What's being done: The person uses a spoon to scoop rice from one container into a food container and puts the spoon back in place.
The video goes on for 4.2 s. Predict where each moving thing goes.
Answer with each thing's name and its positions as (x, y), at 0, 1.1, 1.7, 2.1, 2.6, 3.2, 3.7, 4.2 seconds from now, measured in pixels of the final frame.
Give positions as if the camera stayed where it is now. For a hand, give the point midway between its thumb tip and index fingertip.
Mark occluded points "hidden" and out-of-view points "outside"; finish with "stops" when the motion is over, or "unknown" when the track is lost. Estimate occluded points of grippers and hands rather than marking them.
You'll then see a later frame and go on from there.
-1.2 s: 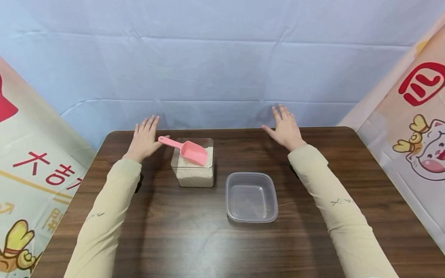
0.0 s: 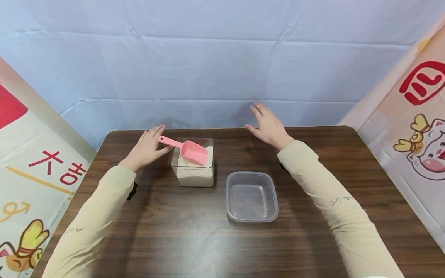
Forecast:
left hand: (174, 136) (172, 142) (172, 145) (171, 146) (173, 147) (176, 147) stops
right hand: (253, 116) (244, 115) (237, 114) (231, 113) (221, 113) (211, 115) (201, 117) (192, 121)

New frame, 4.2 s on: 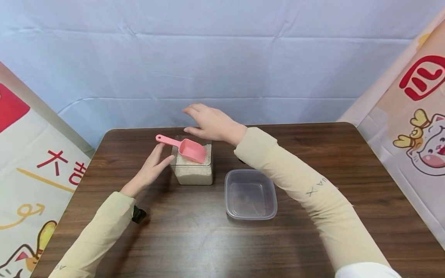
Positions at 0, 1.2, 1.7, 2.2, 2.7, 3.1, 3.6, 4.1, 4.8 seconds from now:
right hand: (190, 120) (172, 130) (166, 133) (166, 136) (167, 138) (168, 141) (169, 141) (171, 140) (171, 134)

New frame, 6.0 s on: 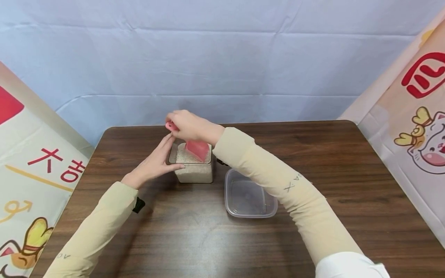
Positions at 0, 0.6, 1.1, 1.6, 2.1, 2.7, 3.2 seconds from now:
pink plastic scoop: (194, 146) (195, 144) (197, 142) (198, 141) (199, 141) (201, 141) (202, 139)
right hand: (176, 127) (180, 125) (185, 123) (188, 120) (193, 121) (199, 122) (206, 121)

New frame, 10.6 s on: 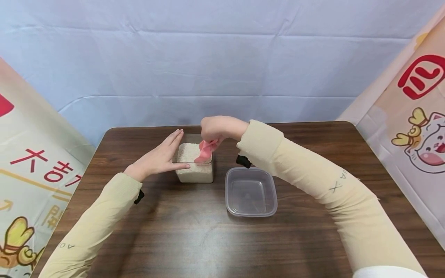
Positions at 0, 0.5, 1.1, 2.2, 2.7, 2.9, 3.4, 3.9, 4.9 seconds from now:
right hand: (214, 138) (214, 142) (215, 145) (219, 147) (221, 150) (220, 151) (219, 154) (220, 156) (217, 153)

